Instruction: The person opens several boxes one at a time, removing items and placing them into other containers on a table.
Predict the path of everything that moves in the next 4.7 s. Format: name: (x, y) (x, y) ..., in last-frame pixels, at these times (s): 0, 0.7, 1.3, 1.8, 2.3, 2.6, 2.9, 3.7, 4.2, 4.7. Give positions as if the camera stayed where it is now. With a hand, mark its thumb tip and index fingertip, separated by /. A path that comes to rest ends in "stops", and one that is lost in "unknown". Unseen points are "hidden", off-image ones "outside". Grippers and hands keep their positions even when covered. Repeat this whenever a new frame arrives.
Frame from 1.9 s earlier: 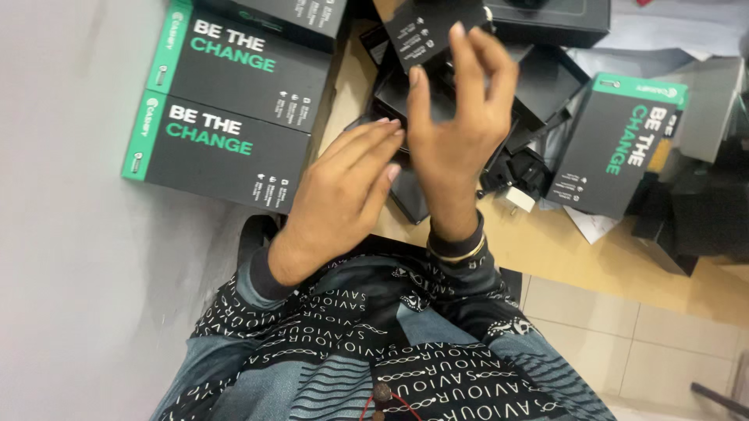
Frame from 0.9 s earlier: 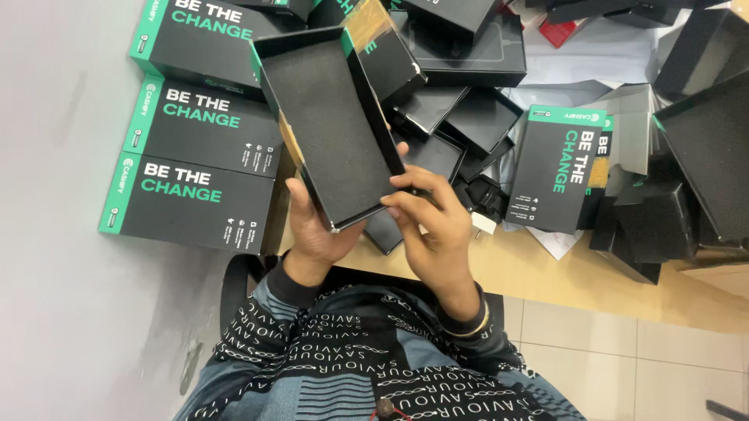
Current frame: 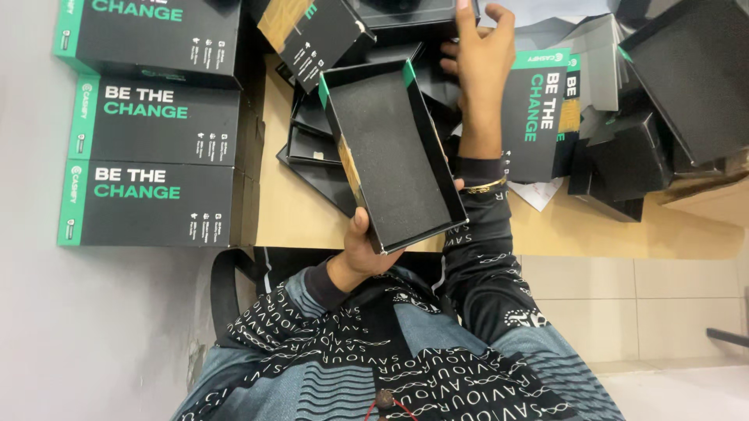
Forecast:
taped black and green box lid: (392, 154) (393, 142) (430, 167) (411, 171) (399, 164) (398, 175) (412, 182) (425, 197) (311, 174) (190, 94)
black printed box base: (419, 14) (495, 85) (468, 175) (477, 175) (445, 188) (439, 192) (459, 199) (454, 206) hidden hidden
left hand: (355, 215)/(415, 179) (355, 186)/(415, 161) (442, 227)/(421, 153) (418, 225)/(411, 160) (381, 219)/(415, 184) (394, 238)/(427, 191) (419, 249)/(424, 174) (438, 267)/(403, 165) (316, 212)/(271, 149) (258, 182)/(210, 126)
right hand: (460, 5)/(486, 7) (527, 136)/(575, 129) (461, 223)/(483, 189) (472, 231)/(501, 160) (475, 177)/(443, 165) (460, 169)/(441, 157) (495, 188)/(484, 163) (448, 242)/(458, 171) (356, 192)/(337, 146) (275, 110)/(297, 75)

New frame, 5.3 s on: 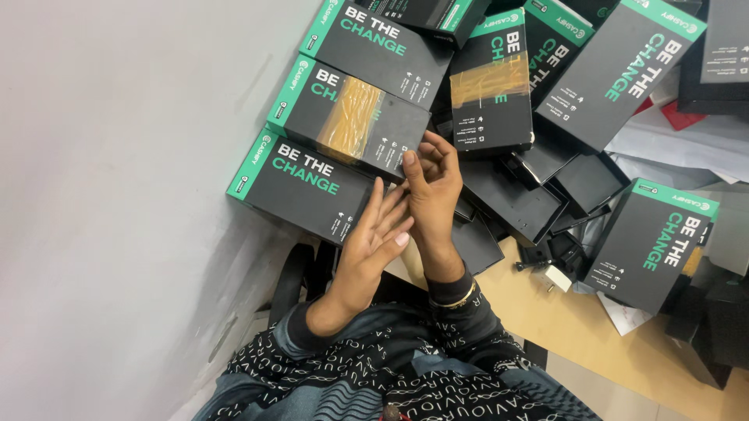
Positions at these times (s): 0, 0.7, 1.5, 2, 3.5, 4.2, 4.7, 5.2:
taped black and green box lid: (349, 119) (344, 137) stops
taped black and green box lid: (491, 82) (491, 82) (466, 120) (458, 117) (445, 209) (473, 241) (468, 242) (444, 236)
black box base with yellow tape: hidden hidden hidden (505, 141) (534, 219) (538, 219) (533, 236) (506, 249)
left hand: (400, 234)/(379, 176) (445, 269)/(453, 248) (466, 161)/(526, 130) (474, 168)/(445, 133) (455, 238)/(441, 198) (469, 239)/(471, 186) (461, 231)/(464, 186) (448, 211)/(455, 186)
right hand: (408, 154)/(424, 135) (489, 227)/(505, 222) (521, 239)/(548, 232) (522, 231)/(533, 213) (520, 296)/(541, 302) (516, 299)/(568, 253) (511, 278)/(560, 252) (504, 297)/(538, 251)

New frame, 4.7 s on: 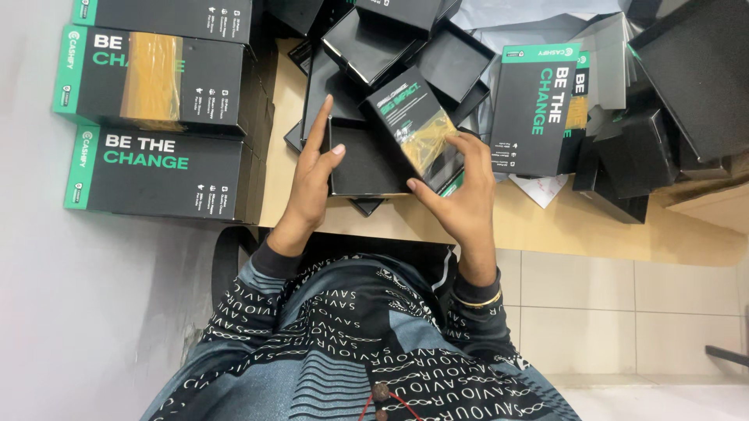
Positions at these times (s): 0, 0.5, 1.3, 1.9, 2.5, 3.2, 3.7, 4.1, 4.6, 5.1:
taped black and green box lid: (365, 161) (344, 164) (370, 161) (383, 166) (398, 162) (347, 153) (231, 173) (190, 155) (135, 177) (135, 177)
black box base with yellow tape: (419, 131) (398, 155) (388, 164) (391, 169) (400, 173) hidden hidden hidden hidden hidden
left hand: (339, 151)/(331, 100) (321, 134)/(330, 105) (320, 137)/(339, 117) (360, 173)/(340, 113) (351, 160)/(339, 124) (348, 182)/(376, 174) (295, 189)/(313, 149) (291, 167)/(317, 156) (314, 188)/(334, 175) (366, 187)/(371, 188)
right hand: (413, 183)/(450, 138) (413, 205)/(427, 145) (412, 209)/(412, 150) (412, 179)/(429, 134) (459, 156)/(456, 142) (349, 232)/(367, 141) (264, 233)/(244, 169) (244, 218)/(249, 144) (204, 254)/(215, 135) (375, 181)/(397, 152)

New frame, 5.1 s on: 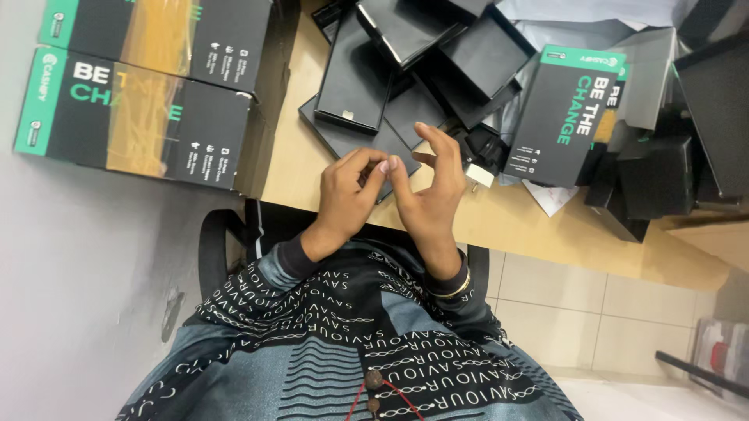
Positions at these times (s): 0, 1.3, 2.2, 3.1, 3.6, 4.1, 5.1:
black and green box lid: (564, 115) (567, 140) (526, 137) (494, 124) (534, 162) (548, 162) (607, 113)
black and green box lid: hidden hidden hidden hidden (624, 194) (624, 194) (647, 196)
black box base with brown tape: hidden hidden hidden hidden (627, 175) (627, 175) (655, 177)
plain black box tray: (655, 175) (655, 175) (655, 175) (602, 110) (662, 133) stops
open green-cornered box lid: (720, 123) (720, 123) (720, 123) (642, 103) (671, 124) stops
left hand: (383, 164)/(388, 164) (483, 187)/(493, 152) (470, 163)/(496, 156) (438, 157)/(464, 145) (470, 195)/(489, 180) (478, 192)/(499, 184) (524, 161)/(529, 95)
right hand: (394, 156)/(419, 127) (587, 221)/(554, 171) (665, 191)/(653, 172) (579, 154)/(596, 139) (628, 200)/(652, 206) (612, 181)/(660, 192) (622, 174)/(663, 187)

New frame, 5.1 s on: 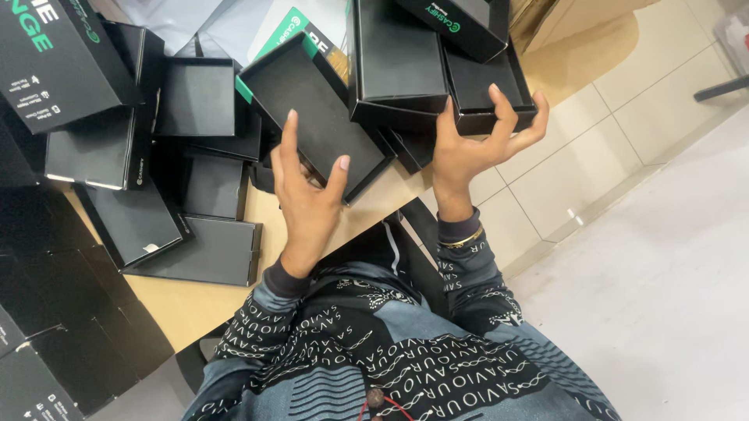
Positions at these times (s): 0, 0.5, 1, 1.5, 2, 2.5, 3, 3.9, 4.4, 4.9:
black and green box lid: (491, 99) (487, 118) (515, 114) (576, 119) (496, 121) (323, 135) (317, 156) (318, 155) (295, 174) (285, 184)
black box base with brown tape: (483, 77) (490, 100) (521, 98) (581, 105) (499, 107) (284, 155) (259, 170) (214, 180) (232, 195) (247, 204)
left hand: (344, 162)/(290, 112) (342, 165)/(296, 121) (371, 176)/(385, 146) (362, 174)/(378, 154) (376, 204)/(350, 165) (258, 175)/(239, 136) (226, 181)/(201, 147) (194, 205)/(215, 177) (196, 232)/(203, 169) (248, 230)/(201, 175)
right hand: (449, 100)/(487, 90) (435, 129)/(479, 138) (450, 133)/(495, 150) (509, 129)/(563, 158) (432, 202)/(488, 220) (313, 240)/(346, 247) (353, 199)/(317, 192) (366, 181)/(316, 175) (292, 236)/(292, 156) (295, 250)/(286, 166)

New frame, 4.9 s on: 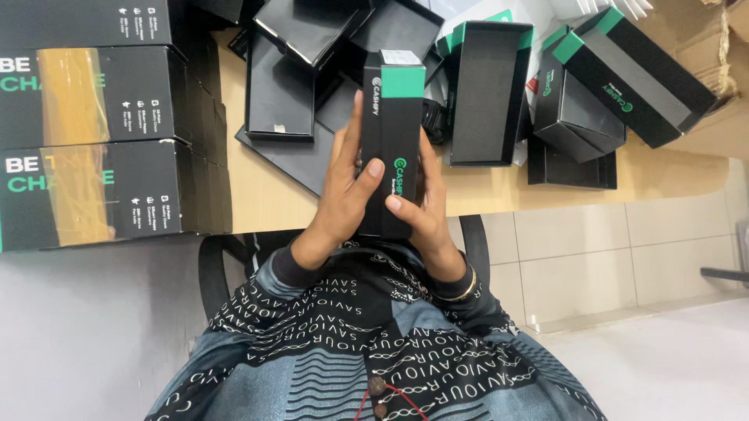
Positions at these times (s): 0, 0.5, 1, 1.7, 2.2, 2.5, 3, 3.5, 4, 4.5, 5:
black and green box lid: (403, 146) (450, 149) (407, 146) (395, 175) (393, 171) (414, 175) (420, 191) (394, 191) (378, 193) (344, 167) (293, 69)
black box base with brown tape: (372, 146) (403, 140) (373, 148) (349, 160) (347, 163) (379, 169) (385, 185) (366, 190) hidden hidden hidden
left hand: (379, 165)/(355, 101) (398, 180)/(384, 115) (371, 191)/(367, 131) (331, 166)/(376, 168) (336, 176)/(374, 157) (371, 191)/(378, 125) (381, 210)/(361, 132) (375, 212)/(344, 143) (397, 236)/(345, 146) (324, 197)/(349, 149) (221, 160)/(295, 125)
right hand: (397, 203)/(414, 131) (440, 191)/(414, 165) (403, 210)/(437, 123) (409, 186)/(388, 181) (447, 155)/(472, 110) (415, 201)/(429, 131) (417, 219)/(415, 150) (398, 220)/(385, 149) (377, 217)/(381, 144) (371, 165)/(371, 125) (361, 57)/(353, 20)

